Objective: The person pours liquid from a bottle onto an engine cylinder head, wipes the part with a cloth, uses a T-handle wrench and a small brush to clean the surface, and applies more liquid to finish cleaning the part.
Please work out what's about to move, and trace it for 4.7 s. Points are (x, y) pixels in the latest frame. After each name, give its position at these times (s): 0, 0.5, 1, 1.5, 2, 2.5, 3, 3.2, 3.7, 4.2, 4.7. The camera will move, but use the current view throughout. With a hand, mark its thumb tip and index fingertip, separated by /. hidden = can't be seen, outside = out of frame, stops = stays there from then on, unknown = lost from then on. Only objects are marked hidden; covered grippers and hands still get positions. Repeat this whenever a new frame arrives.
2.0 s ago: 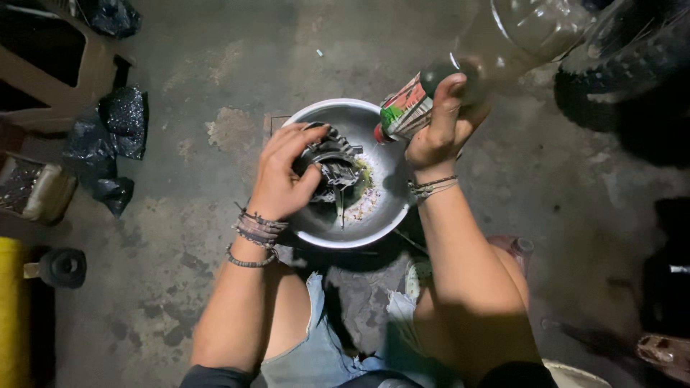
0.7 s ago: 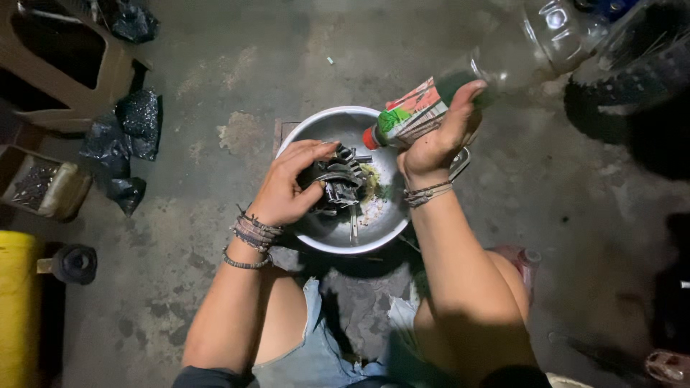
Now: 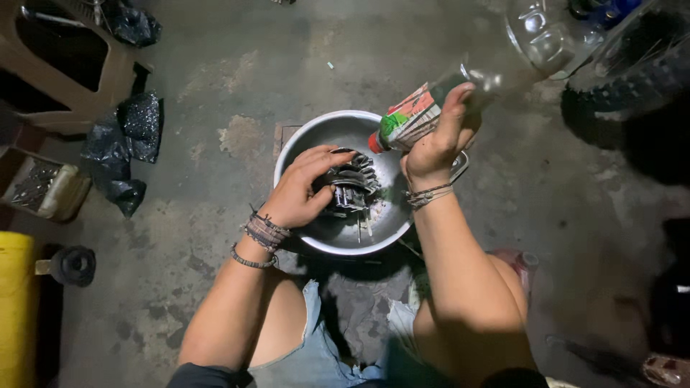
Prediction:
plastic bottle with red cap: (461, 88) (454, 83) (435, 91) (436, 94) (429, 95) (425, 94) (417, 97) (423, 96) (414, 92) (408, 93) (442, 91)
left hand: (331, 188)/(353, 156) (327, 195)/(349, 158) (328, 199)/(352, 162) (328, 202)/(350, 169) (326, 197)/(322, 147) (326, 196)/(319, 145) (327, 198)/(320, 147) (327, 198)/(321, 147) (325, 194)/(320, 145) (322, 193)/(320, 143) (317, 187)/(324, 135)
right hand: (465, 96)/(458, 80) (443, 104)/(443, 81) (423, 111)/(427, 89) (430, 112)/(437, 90) (426, 118)/(430, 92) (416, 121)/(426, 95) (413, 117)/(412, 93) (414, 121)/(417, 94) (405, 111)/(405, 90) (398, 109)/(408, 88) (458, 63)/(430, 90)

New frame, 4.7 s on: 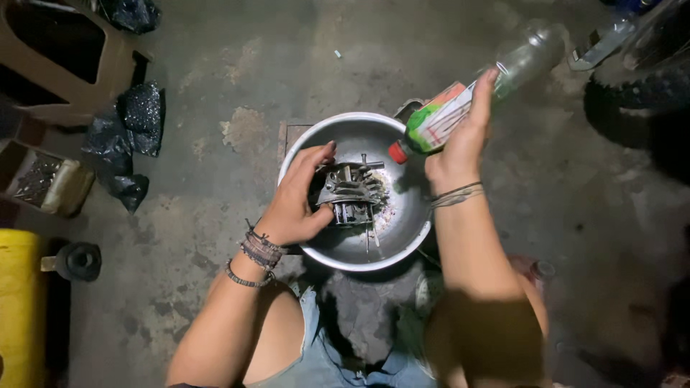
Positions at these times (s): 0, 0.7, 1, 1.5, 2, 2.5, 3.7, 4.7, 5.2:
plastic bottle with red cap: (466, 103) (423, 104) (406, 129) (448, 141) (442, 205) (429, 221) hidden (435, 238) hidden
metal T-handle wrench: (368, 166) (368, 166) (368, 166) (368, 166) (368, 166) (368, 166) hidden (396, 199) (390, 194)
left hand: (325, 204)/(333, 148) (326, 210)/(331, 159) (329, 214)/(333, 166) (340, 213)/(334, 166) (336, 215)/(333, 171) (335, 214)/(334, 167) (342, 210)/(333, 162) (336, 218)/(333, 166) (338, 219)/(338, 169)
right hand: (488, 74)/(452, 101) (429, 94)/(421, 102) (418, 114)/(423, 98) (465, 118)/(457, 111) (434, 189)/(440, 196) (417, 207)/(420, 217) (363, 251)/(363, 248) (404, 167)/(401, 164) (392, 170)/(397, 174)

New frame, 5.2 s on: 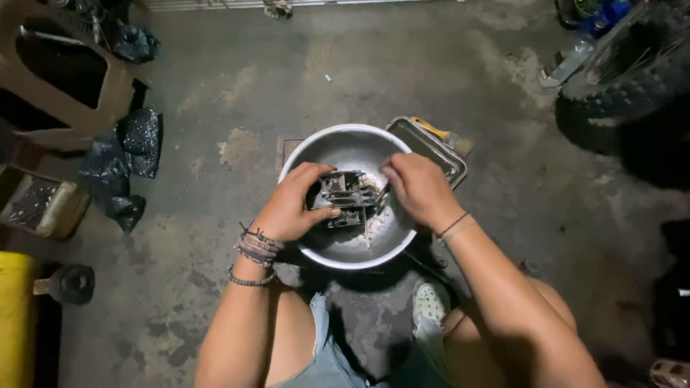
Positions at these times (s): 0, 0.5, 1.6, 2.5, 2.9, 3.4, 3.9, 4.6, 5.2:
metal T-handle wrench: (383, 193) (415, 177) (396, 200) (394, 201) (390, 193) (391, 198) (390, 199) (390, 200) (390, 190)
left hand: (337, 217)/(335, 171) (343, 219)/(344, 175) stops
right hand: (384, 172)/(389, 175) (404, 181)/(401, 175) (408, 198)/(409, 213) (403, 199)/(411, 215) (402, 198)/(408, 212) stops

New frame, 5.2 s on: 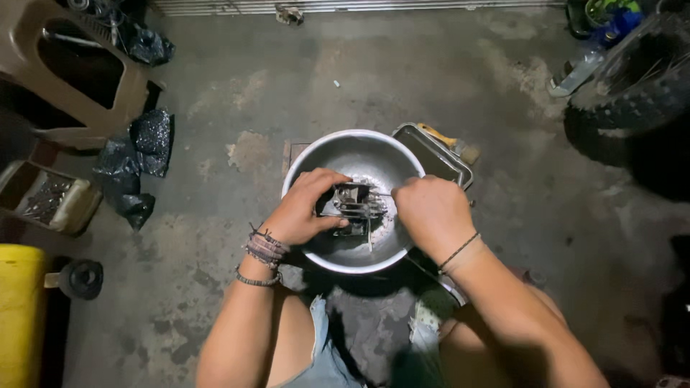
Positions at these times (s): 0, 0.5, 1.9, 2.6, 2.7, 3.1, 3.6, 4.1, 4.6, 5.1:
metal T-handle wrench: (392, 195) (385, 195) (409, 215) (403, 199) (402, 207) (399, 207) (402, 205) (420, 188) (418, 193) (417, 195)
left hand: (344, 226)/(349, 182) (342, 220)/(347, 177) (336, 215)/(334, 173) (337, 220)/(336, 177) (335, 220)/(336, 177) (335, 223)/(335, 178) (337, 224)/(339, 181) (334, 219)/(335, 176) stops
right hand: (405, 201)/(411, 215) (399, 197)/(401, 211) (379, 211)/(372, 205) (378, 199)/(370, 199) (376, 202)/(370, 202) (375, 205)/(369, 204) (382, 205)/(372, 203) (395, 190)/(385, 189) stops

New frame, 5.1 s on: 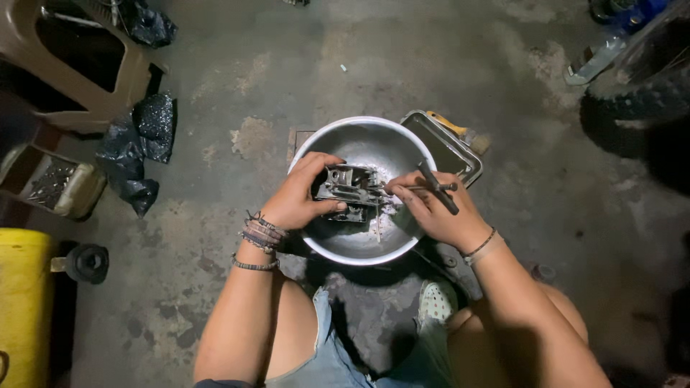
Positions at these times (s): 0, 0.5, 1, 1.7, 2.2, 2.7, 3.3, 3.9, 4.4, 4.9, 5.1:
finned engine cylinder head: (350, 193) (351, 193) (350, 195) (354, 200) (355, 194) (352, 187) (351, 186) (353, 187) (352, 187) (359, 204) (359, 205)
metal T-handle wrench: (427, 188) (436, 178) (439, 184) (451, 174) (399, 179) (365, 161) (369, 159) (360, 166) (395, 153) (369, 174) (369, 174)
left hand: (342, 209)/(342, 163) (344, 207)/(344, 160) (342, 211)/(345, 165) (346, 218)/(347, 172) (349, 212)/(347, 165) (348, 198)/(340, 153) (351, 197)/(340, 153) (352, 195)/(341, 153) (351, 199)/(342, 156) (351, 227)/(350, 181) (353, 225)/(346, 181)
right hand: (399, 182)/(391, 183) (398, 177)/(393, 180) (394, 185)/(389, 186) (397, 184)/(391, 183) (394, 183)/(382, 180) (398, 154)/(385, 157) (402, 148)/(391, 153) (394, 149)/(384, 154) (412, 139)/(409, 151) (388, 176)/(396, 180) (388, 180)/(396, 178)

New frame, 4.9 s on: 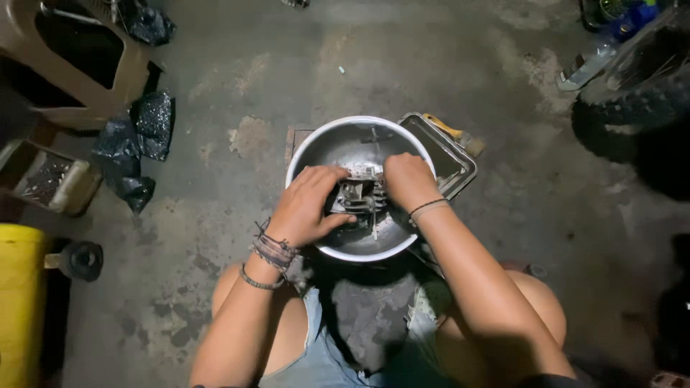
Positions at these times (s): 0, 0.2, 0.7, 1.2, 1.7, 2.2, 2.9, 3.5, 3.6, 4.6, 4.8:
finned engine cylinder head: (357, 199) (357, 200) (340, 180) (308, 162) (316, 175) (328, 177) (354, 197) stops
metal T-handle wrench: (374, 140) (374, 140) (355, 176) (355, 231) stops
small white toothbrush: (374, 225) (374, 225) (374, 225) (376, 227) (383, 186) (385, 198) (390, 167) (377, 170) (376, 165) (393, 161) (385, 173)
left hand: (349, 221)/(348, 176) (351, 219)/(345, 177) (342, 196)/(318, 157) (314, 164)/(274, 144) (324, 178)/(290, 154) (335, 179)/(304, 154) (355, 205)/(340, 168) stops
right hand: (385, 175)/(393, 179) (385, 178)/(393, 176) (393, 161)/(397, 161) (373, 212)/(386, 206) (399, 199)/(400, 205) (405, 200)/(404, 200) (415, 172)/(415, 164) (410, 168)/(411, 158) (410, 165)/(412, 159) (410, 159)/(426, 162) (400, 169)/(417, 171)

